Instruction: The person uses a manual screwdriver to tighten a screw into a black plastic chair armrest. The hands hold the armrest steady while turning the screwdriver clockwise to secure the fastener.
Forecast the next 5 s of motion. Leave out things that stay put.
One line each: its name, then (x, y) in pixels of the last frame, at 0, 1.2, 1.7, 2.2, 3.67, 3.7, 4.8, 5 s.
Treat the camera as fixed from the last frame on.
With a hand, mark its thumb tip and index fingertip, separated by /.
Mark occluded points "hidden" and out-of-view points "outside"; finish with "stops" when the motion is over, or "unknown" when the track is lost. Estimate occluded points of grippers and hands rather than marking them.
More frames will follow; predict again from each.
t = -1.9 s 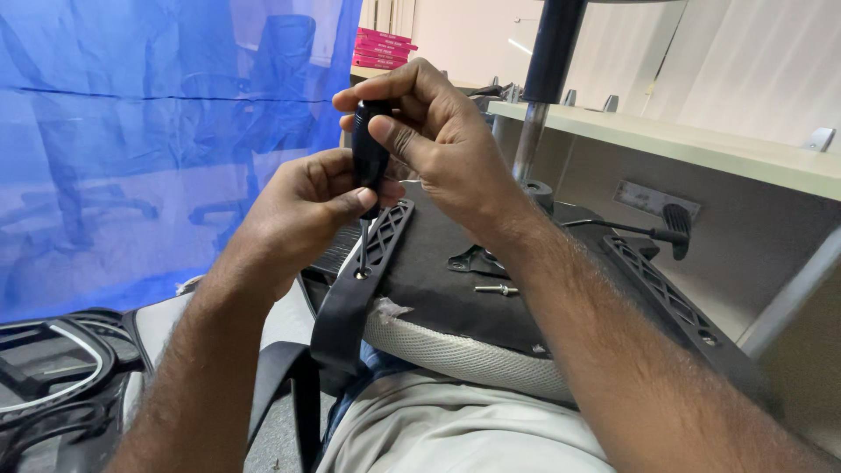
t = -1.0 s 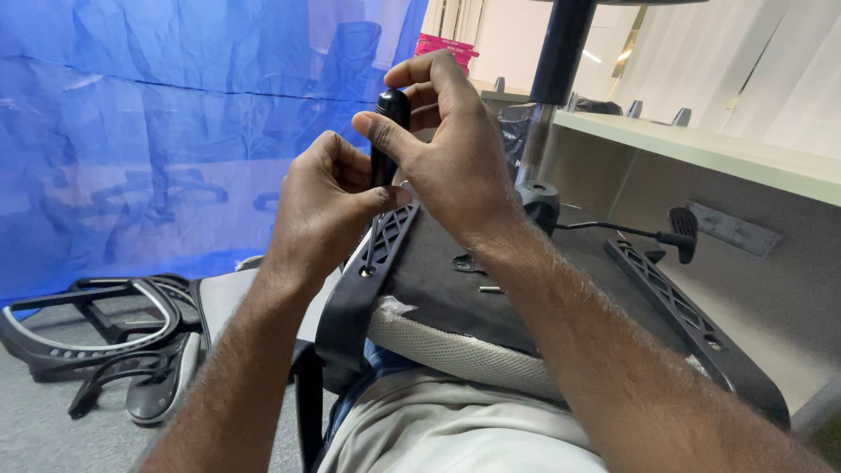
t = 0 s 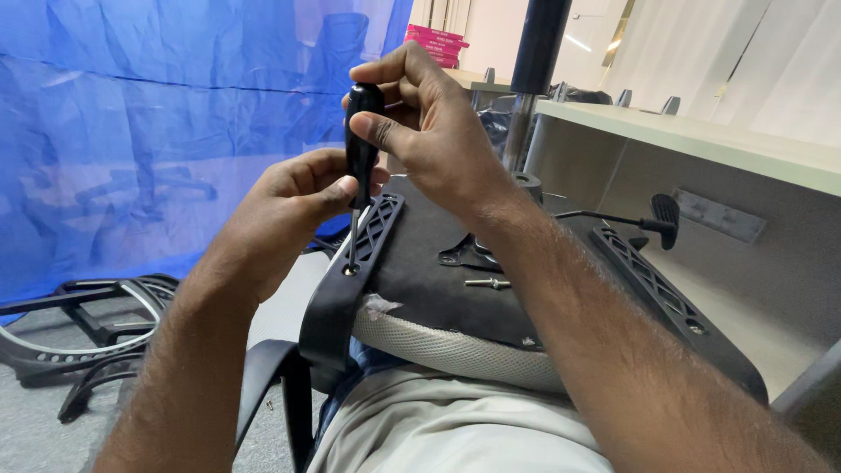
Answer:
black-handled screwdriver: (361, 155) (349, 144) (347, 141) (344, 140) (358, 152) stops
left hand: (356, 180)/(377, 167) (353, 178)/(363, 163) (353, 176)/(359, 158) (354, 173)/(355, 156) (360, 181)/(372, 166) (360, 181)/(372, 166) (371, 179)/(368, 169) (369, 180)/(360, 172)
right hand: (357, 122)/(361, 81) (355, 113)/(339, 76) (359, 109)/(335, 71) (357, 99)/(335, 68) (366, 108)/(350, 89) (366, 107)/(349, 89) (324, 114)/(356, 81) (323, 114)/(351, 76)

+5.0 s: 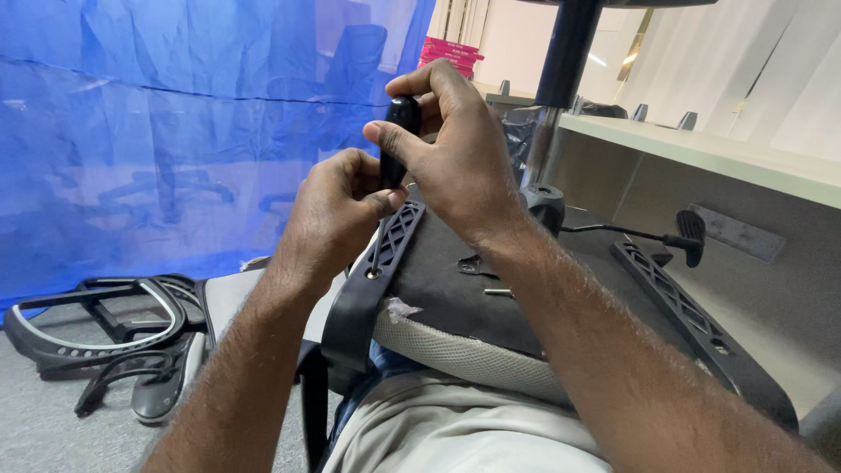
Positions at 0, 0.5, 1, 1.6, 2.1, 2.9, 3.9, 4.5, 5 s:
black-handled screwdriver: (392, 166) (387, 160) (387, 160) (378, 158) (375, 154) (381, 163) (393, 166) (395, 171) (393, 163)
left hand: (401, 191)/(392, 183) (404, 193)/(371, 182) (406, 197)/(370, 185) (380, 182)/(400, 165) (380, 183)/(393, 170) (395, 198)/(369, 192) (409, 190)/(394, 179) (388, 178)/(395, 161) (393, 191)/(402, 169)
right hand: (366, 129)/(392, 95) (386, 124)/(379, 94) (369, 122)/(399, 102) (376, 125)/(367, 97) (370, 117)/(358, 88) (361, 133)/(366, 86) (371, 130)/(397, 106) (385, 136)/(386, 105) (402, 122)/(374, 90)

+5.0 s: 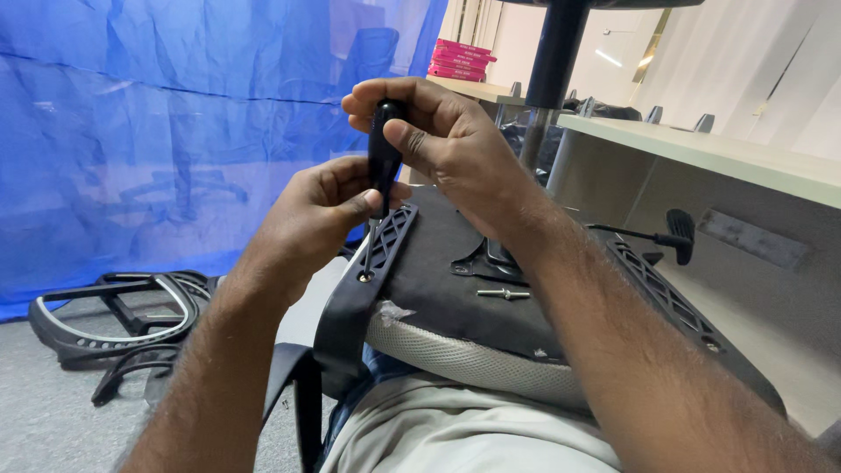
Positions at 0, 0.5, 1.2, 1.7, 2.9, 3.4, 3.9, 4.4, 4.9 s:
black-handled screwdriver: (382, 163) (369, 160) (369, 163) (363, 158) (374, 151) (385, 147) (380, 149) (401, 150) (418, 153)
left hand: (384, 191)/(395, 169) (380, 196)/(362, 184) (398, 201)/(372, 180) (369, 182)/(386, 147) (390, 183)/(392, 161) (387, 174)/(398, 167) (378, 177)/(401, 166) (401, 174)/(416, 165) (420, 185)/(415, 168)
right hand: (388, 121)/(361, 90) (363, 132)/(355, 77) (342, 130)/(365, 103) (350, 129)/(343, 103) (344, 122)/(385, 93) (384, 114)/(403, 93) (385, 120)/(386, 97) (379, 111)/(413, 98) (388, 114)/(425, 100)

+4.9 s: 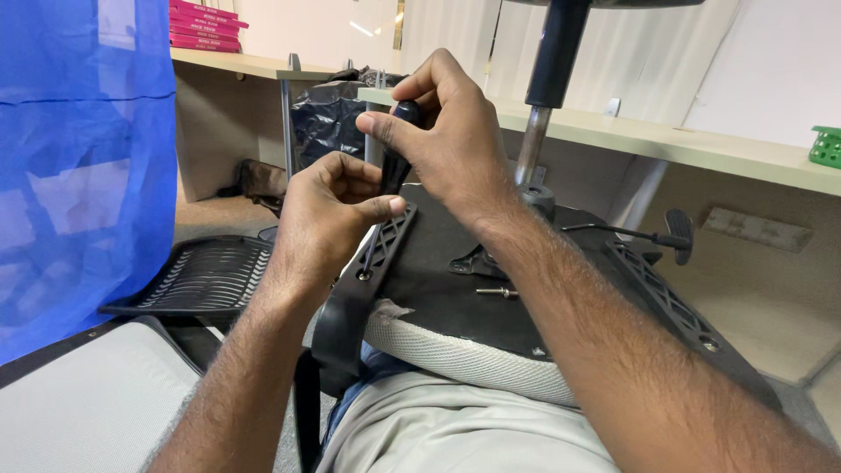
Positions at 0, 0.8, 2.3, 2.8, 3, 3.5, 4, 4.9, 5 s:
black-handled screwdriver: (396, 164) (388, 167) (385, 162) (379, 157) (379, 156) (370, 155) (370, 163) (376, 167) (375, 168)
left hand: (402, 201)/(381, 182) (378, 191)/(394, 178) (397, 194)/(378, 177) (365, 187)/(383, 173) (372, 186)/(394, 184) (377, 190)/(381, 190) (381, 195)/(376, 195) (362, 193)/(371, 176) (359, 193)/(368, 172)
right hand: (360, 121)/(401, 101) (359, 128)/(384, 107) (355, 120)/(392, 97) (370, 121)/(361, 96) (375, 119)/(358, 92) (375, 122)/(351, 81) (342, 118)/(385, 92) (357, 131)/(376, 100) (365, 136)/(370, 100)

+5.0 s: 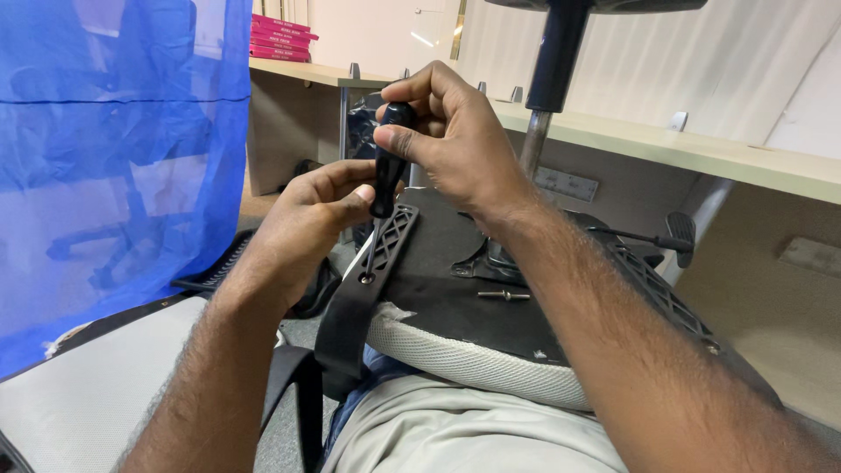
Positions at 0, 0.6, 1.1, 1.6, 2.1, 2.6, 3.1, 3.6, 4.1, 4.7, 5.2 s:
black-handled screwdriver: (389, 166) (386, 165) (395, 160) (408, 160) (409, 156) (409, 162) (385, 161) (379, 164) (374, 165) (393, 168) (403, 161)
left hand: (373, 188)/(386, 170) (392, 192)/(401, 180) (406, 193)/(393, 182) (433, 192)/(397, 179) (433, 194)/(394, 180) (390, 168)/(395, 170) (376, 177)/(396, 165) (375, 193)/(393, 185) (383, 204)/(373, 185) (411, 202)/(377, 187) (425, 195)/(384, 184)
right hand: (378, 135)/(386, 101) (391, 136)/(373, 103) (384, 124)/(381, 95) (383, 123)/(416, 89) (382, 111)/(420, 89) (389, 121)/(414, 101) (386, 126)/(375, 106) (387, 119)/(363, 100) (395, 105)/(356, 94) (361, 128)/(393, 89) (380, 119)/(415, 94)

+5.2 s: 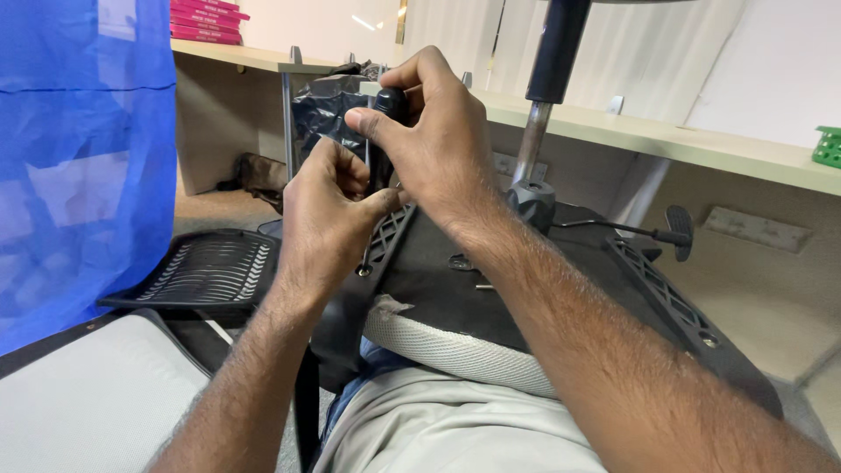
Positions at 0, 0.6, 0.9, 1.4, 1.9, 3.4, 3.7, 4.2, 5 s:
left hand: (405, 196)/(359, 186) (373, 179)/(393, 164) (377, 184)/(404, 181) (384, 194)/(390, 182) (401, 198)/(364, 187) (371, 196)/(368, 181) (386, 202)/(355, 191) (395, 198)/(359, 192) (383, 183)/(402, 173)
right hand: (353, 115)/(390, 88) (372, 119)/(366, 90) (381, 126)/(364, 88) (395, 111)/(363, 73) (361, 118)/(375, 77) (382, 115)/(349, 80) (356, 128)/(348, 89) (354, 126)/(391, 93) (400, 111)/(384, 81)

